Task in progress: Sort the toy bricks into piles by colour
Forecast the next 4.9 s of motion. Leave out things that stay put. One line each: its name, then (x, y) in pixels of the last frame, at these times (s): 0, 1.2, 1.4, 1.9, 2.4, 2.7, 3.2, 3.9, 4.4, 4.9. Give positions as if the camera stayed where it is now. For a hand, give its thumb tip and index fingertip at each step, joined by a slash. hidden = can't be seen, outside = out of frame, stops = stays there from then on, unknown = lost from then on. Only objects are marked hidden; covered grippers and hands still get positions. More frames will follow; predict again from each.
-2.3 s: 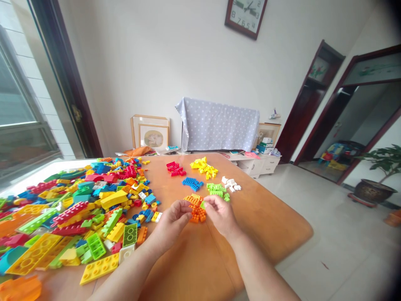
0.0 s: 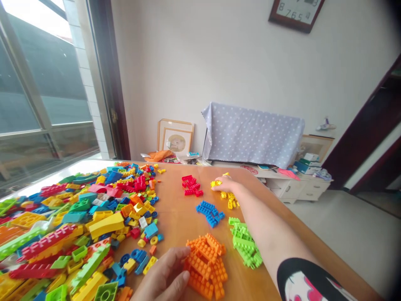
yellow curved brick: (226, 176) (224, 179) (223, 179) (166, 181) (158, 197) stops
long yellow brick: hidden hidden hidden hidden (213, 189) (171, 184) (142, 208) stops
right hand: (213, 190)/(216, 182) (223, 186)/(225, 179) (226, 184)/(228, 183) (196, 168)/(195, 164) (215, 195)/(216, 191) (201, 170)/(201, 162) (224, 198)/(228, 192) (238, 201)/(234, 193) (232, 194)/(231, 192) (231, 189)/(232, 190)

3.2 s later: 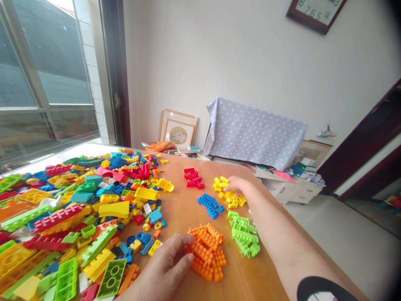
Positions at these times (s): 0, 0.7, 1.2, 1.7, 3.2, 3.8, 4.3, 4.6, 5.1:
right hand: (224, 192)/(228, 187) (237, 196)/(234, 188) (232, 189)/(231, 187) (231, 184)/(232, 185) (226, 180)/(225, 181) (217, 183)/(215, 180) (230, 185)/(226, 180) (228, 183)/(225, 179) (217, 222)/(209, 201)

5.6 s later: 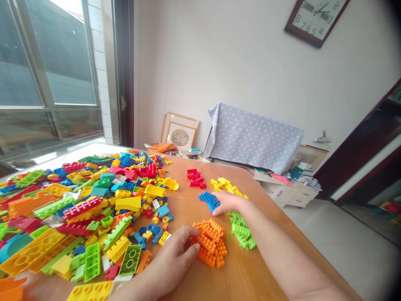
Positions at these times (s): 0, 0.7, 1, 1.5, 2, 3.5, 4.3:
left hand: (199, 246)/(202, 238) (201, 242)/(203, 233) (201, 243)/(204, 227) (196, 248)/(203, 232) (179, 227)/(180, 212) (164, 182)/(166, 179) (175, 197)/(169, 189)
right hand: (215, 216)/(213, 204) (228, 204)/(224, 199) (203, 237)/(206, 220) (205, 237)/(207, 221) (176, 233)/(172, 225) (161, 244)/(155, 249) (161, 244)/(153, 250)

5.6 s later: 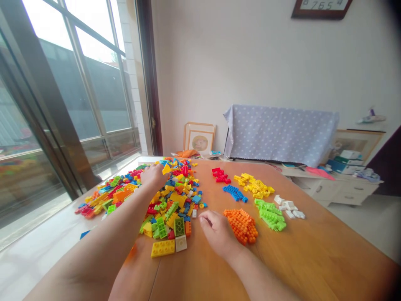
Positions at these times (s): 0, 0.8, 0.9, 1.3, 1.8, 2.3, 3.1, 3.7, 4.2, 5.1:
small blue brick: hidden hidden hidden hidden hidden (197, 189) (228, 182) (240, 188) hidden hidden
left hand: (170, 172)/(164, 169) (179, 187)/(182, 184) (179, 187)/(180, 184) (176, 184)/(177, 179) (180, 192)/(186, 190) (178, 190)/(183, 189) (185, 191)/(186, 188) (186, 192)/(188, 190) (196, 201)/(200, 203) (193, 201)/(197, 204)
right hand: (203, 219)/(201, 225) (201, 222)/(200, 230) (201, 223)/(198, 230) (200, 225)/(196, 230) (212, 198)/(208, 194) (203, 195)/(196, 192) (227, 182)/(228, 183) (239, 190)/(238, 187) (221, 196)/(218, 195) (204, 196)/(205, 197)

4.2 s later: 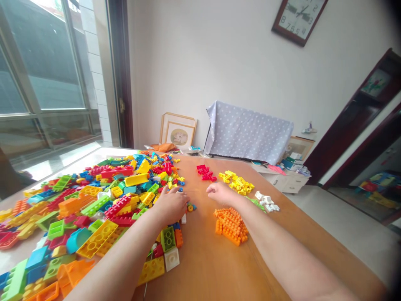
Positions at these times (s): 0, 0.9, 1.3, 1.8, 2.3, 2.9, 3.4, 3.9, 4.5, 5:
small light blue brick: hidden (197, 197) (228, 184) (231, 194) (218, 192) hidden hidden hidden hidden hidden
small blue brick: hidden hidden hidden hidden hidden (189, 187) (196, 181) (223, 185) hidden hidden
left hand: (186, 204)/(190, 206) (183, 204)/(186, 207) (185, 206)/(188, 206) (186, 206)/(188, 206) (183, 207)/(187, 208) (175, 200)/(174, 208) stops
right hand: (211, 196)/(207, 195) (196, 198)/(196, 199) (227, 188)/(226, 186) (235, 198)/(232, 196) (220, 195)/(219, 194) (192, 191)/(189, 189) (195, 183)/(196, 185) (218, 180)/(220, 178) (188, 185)/(183, 183) (180, 186)/(181, 186)

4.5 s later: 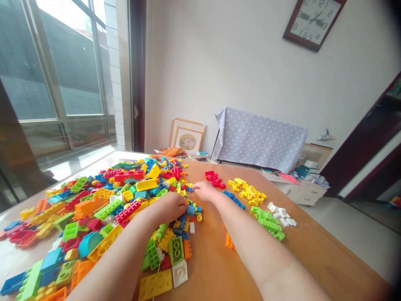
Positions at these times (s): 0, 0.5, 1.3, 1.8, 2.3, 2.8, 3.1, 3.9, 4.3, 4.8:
small blue brick: (191, 189) (187, 191) (195, 192) (222, 189) (233, 196) hidden hidden hidden hidden hidden
left hand: (183, 209)/(182, 217) (183, 209)/(181, 216) (184, 208)/(184, 215) (186, 207)/(183, 214) (187, 207)/(185, 213) (186, 207)/(184, 214) (186, 208)/(185, 214) (189, 200)/(190, 199) (191, 209)/(193, 205) (182, 206)/(185, 208)
right hand: (197, 192)/(191, 189) (188, 192)/(190, 192) (195, 194)/(198, 194) (221, 189)/(222, 189) (232, 198)/(235, 198) unknown

